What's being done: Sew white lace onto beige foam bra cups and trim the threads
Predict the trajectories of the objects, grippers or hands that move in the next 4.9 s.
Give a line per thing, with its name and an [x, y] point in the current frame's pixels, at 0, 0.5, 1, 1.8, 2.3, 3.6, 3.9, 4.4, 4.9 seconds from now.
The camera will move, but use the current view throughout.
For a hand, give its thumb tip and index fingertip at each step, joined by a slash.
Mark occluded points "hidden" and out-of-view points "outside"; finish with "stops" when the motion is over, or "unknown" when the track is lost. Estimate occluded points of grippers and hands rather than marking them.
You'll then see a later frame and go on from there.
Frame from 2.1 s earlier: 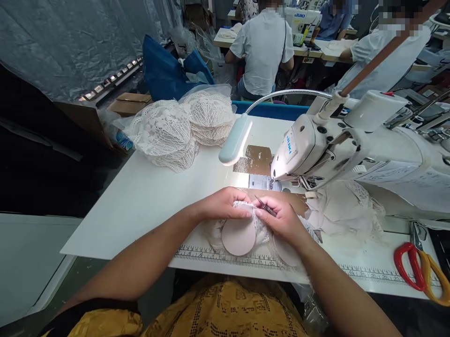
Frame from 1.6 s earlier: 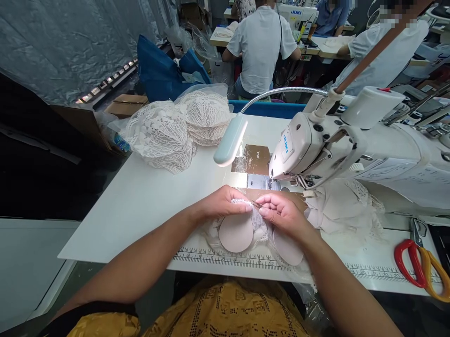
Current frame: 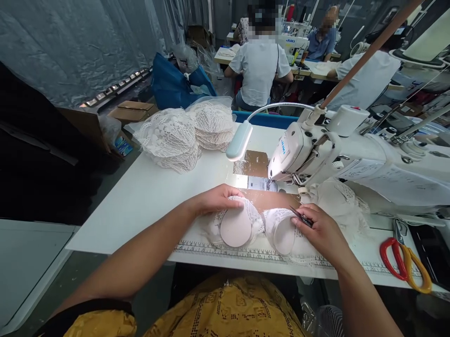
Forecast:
black thread snips: [302, 218] [300, 216] [279, 204] [272, 207] [271, 206] [286, 204] [300, 221] [256, 199] hidden
lace bra cup with beige foam pad: [236, 226] [230, 218] [262, 203] [259, 184] [256, 182] [257, 176] [246, 177] [183, 207] [142, 103]
lace bra cup with beige foam pad: [284, 234] [292, 241] [295, 236] [295, 236] [295, 236] [295, 236] [291, 231] [226, 225] [190, 104]
left hand: [246, 207]/[248, 206] [241, 206]/[244, 205] [263, 209]/[266, 199] [252, 200]/[267, 191] [255, 199]/[268, 194] [257, 195]/[267, 185] [254, 189]/[253, 188] [190, 201]/[183, 201] [156, 119]/[161, 109]
right hand: [294, 217]/[295, 221] [296, 216]/[290, 215] [282, 208]/[271, 206] [275, 205]/[267, 196] [276, 205]/[266, 196] [286, 205]/[280, 196] [299, 223]/[300, 223] [246, 201]/[240, 205] [210, 127]/[200, 115]

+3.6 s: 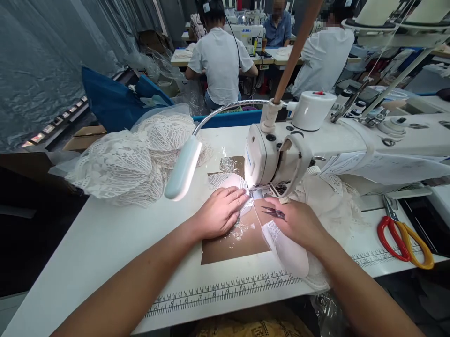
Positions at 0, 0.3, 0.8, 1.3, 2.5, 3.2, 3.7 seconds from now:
black thread snips: [274, 213] [293, 230] [227, 236] hidden [347, 244] [338, 238] [333, 238]
lace bra cup with beige foam pad: [232, 194] [224, 194] [173, 242] [104, 142] [118, 168] stops
lace bra cup with beige foam pad: [290, 251] [284, 251] [206, 272] [145, 129] [171, 136] stops
lace and mesh bra cup piece: hidden hidden hidden hidden [376, 208] [448, 221] outside
left hand: [240, 213]/[250, 196] [234, 208]/[235, 204] [158, 246]/[149, 249] [79, 157]/[82, 143] [310, 205]/[331, 190] [359, 194]/[352, 192] [373, 229]/[372, 228]
right hand: [275, 215]/[267, 204] [293, 232]/[294, 231] [222, 234]/[218, 238] [160, 149]/[144, 137] [340, 243]/[325, 227] [334, 239]/[318, 218] [330, 237]/[318, 227]

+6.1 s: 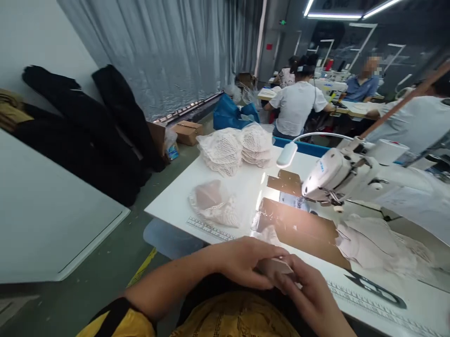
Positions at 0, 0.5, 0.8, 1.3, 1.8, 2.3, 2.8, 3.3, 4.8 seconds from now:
lace and mesh bra cup piece: [214, 202] [214, 202] [214, 202] [213, 204] [223, 205] [289, 229] [290, 229] [289, 230] outside
lace bra cup with beige foam pad: [276, 262] [295, 252] [284, 253] [284, 246] [282, 241] [285, 262] [284, 261] [283, 261] [269, 217]
left hand: [269, 288]/[287, 256] [266, 243]/[252, 249] [243, 223]/[240, 214] [206, 196]/[200, 181] [215, 203]/[219, 187] [279, 231]/[285, 214] [278, 230]/[278, 209] [277, 229]/[278, 209] [269, 222]/[271, 220]

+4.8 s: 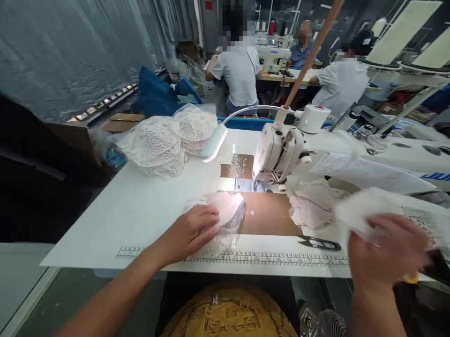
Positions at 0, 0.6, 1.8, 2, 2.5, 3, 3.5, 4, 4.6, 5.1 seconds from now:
lace and mesh bra cup piece: [383, 215] [324, 208] stops
lace bra cup with beige foam pad: [218, 220] [213, 224] [236, 278] [232, 280] [236, 251] [235, 235] [222, 249] [219, 251] [232, 248] [204, 182]
left hand: [217, 227]/[222, 221] [204, 215]/[207, 206] [226, 292]/[235, 230] [226, 289]/[241, 245] [223, 256]/[226, 247] [236, 272]/[234, 260] [222, 260]/[227, 242] [226, 244]/[227, 242] [237, 241]/[237, 241] [220, 183]/[215, 192]
right hand: [328, 219]/[329, 210] [236, 212]/[242, 217] [233, 274]/[236, 276] [234, 281]/[239, 274] [253, 239]/[252, 249] [255, 227]/[256, 235] [229, 248]/[231, 251] [232, 238]/[234, 245] [239, 234]/[242, 241] [271, 210]/[268, 210]

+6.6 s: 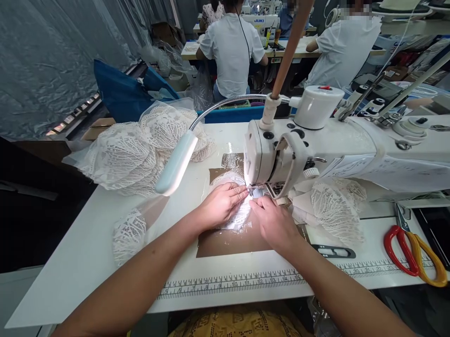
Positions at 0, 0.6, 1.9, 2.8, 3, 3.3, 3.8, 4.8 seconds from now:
lace bra cup with beige foam pad: [233, 201] [224, 202] [148, 239] stops
lace bra cup with beige foam pad: [134, 232] [134, 232] [303, 243] [240, 281] [238, 267] [235, 251] [244, 264] [239, 281]
left hand: [243, 204]/[252, 195] [236, 214]/[234, 197] [180, 293]/[183, 248] [216, 309]/[220, 248] [208, 315]/[223, 274] [196, 269]/[212, 257] [223, 327]/[214, 335] [227, 284]/[234, 279]
right hand: [265, 214]/[250, 202] [263, 212]/[251, 202] [273, 310]/[271, 288] [236, 306]/[241, 287] [246, 271]/[253, 262] [249, 274]/[254, 280] [256, 263]/[258, 259] [234, 275]/[243, 285]

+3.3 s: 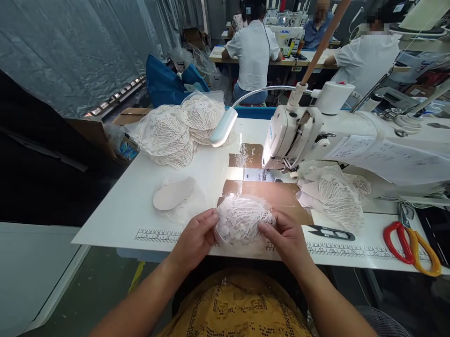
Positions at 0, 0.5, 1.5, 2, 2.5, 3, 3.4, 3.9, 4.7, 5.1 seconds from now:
lace bra cup with beige foam pad: [244, 223] [251, 233] [246, 244] [252, 236] [256, 220] [263, 216] [262, 216] [254, 243] [248, 244] [246, 246]
left hand: [220, 214]/[230, 213] [237, 258]/[231, 260] [244, 225]/[248, 227] [243, 244]/[252, 232] [246, 231]/[251, 214] [237, 222]/[241, 231] [232, 217]/[236, 234] [233, 221]/[236, 199] [246, 220]/[249, 224] [250, 213]/[249, 221]
right hand: [261, 222]/[264, 231] [268, 215]/[269, 215] [249, 221]/[256, 230] [266, 206]/[264, 212] [273, 209]/[272, 208] [277, 200]/[276, 197] [275, 199]/[276, 197] [255, 216]/[256, 221] [248, 221]/[249, 220] [252, 216]/[255, 220]

